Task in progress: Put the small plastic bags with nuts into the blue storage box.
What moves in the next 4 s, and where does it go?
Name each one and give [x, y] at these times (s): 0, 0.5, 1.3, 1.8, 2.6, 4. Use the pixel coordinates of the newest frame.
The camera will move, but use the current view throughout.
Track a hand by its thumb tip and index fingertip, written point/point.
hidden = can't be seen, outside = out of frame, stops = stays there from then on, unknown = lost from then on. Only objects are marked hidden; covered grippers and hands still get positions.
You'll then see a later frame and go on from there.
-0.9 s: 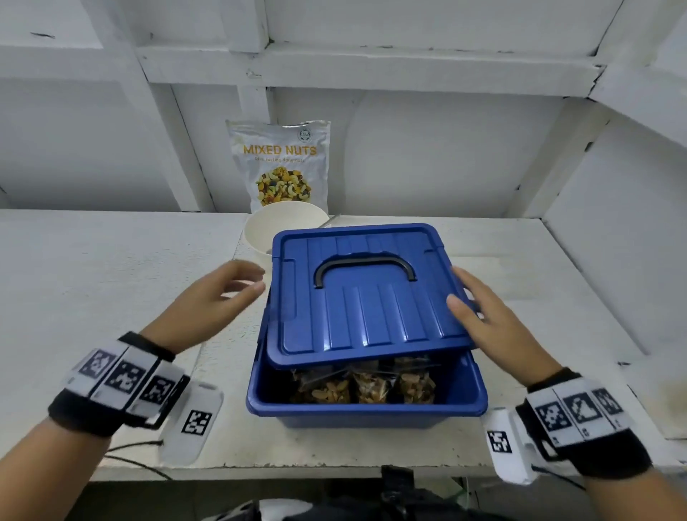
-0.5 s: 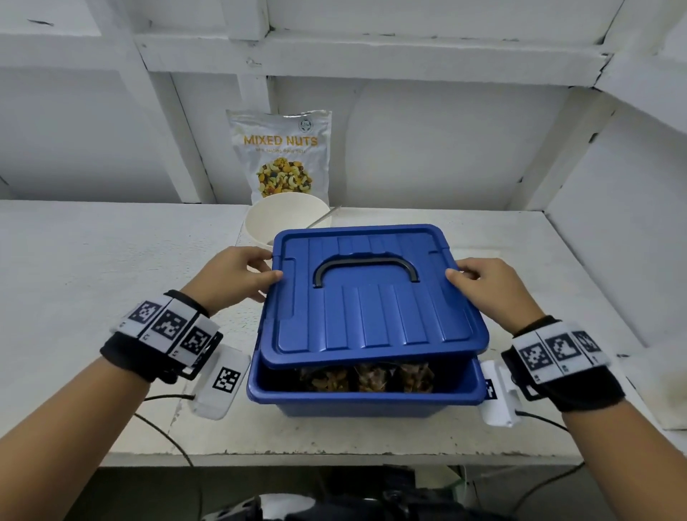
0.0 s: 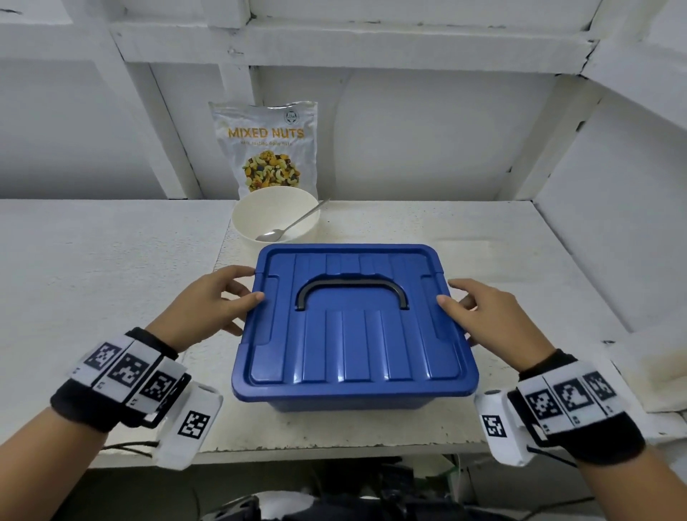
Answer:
blue box lid with black handle: [353, 317] [361, 255] [404, 130] [400, 131] [402, 147] [402, 133]
blue storage box: [353, 395] [358, 343] [397, 193] [395, 194] [395, 210] [396, 205]
clear plastic container: [467, 261] [467, 261] [467, 261] [467, 261] [467, 261] [396, 253]
left hand: [264, 290]/[261, 267] [254, 231]/[258, 211] [338, 122]/[333, 112] [336, 126]/[332, 127] [346, 155]/[340, 149] [304, 199]/[306, 192]
right hand: [440, 294]/[442, 278] [452, 242]/[445, 244] [461, 138]/[457, 139] [455, 135]/[453, 134] [459, 154]/[460, 157] [409, 268]/[405, 261]

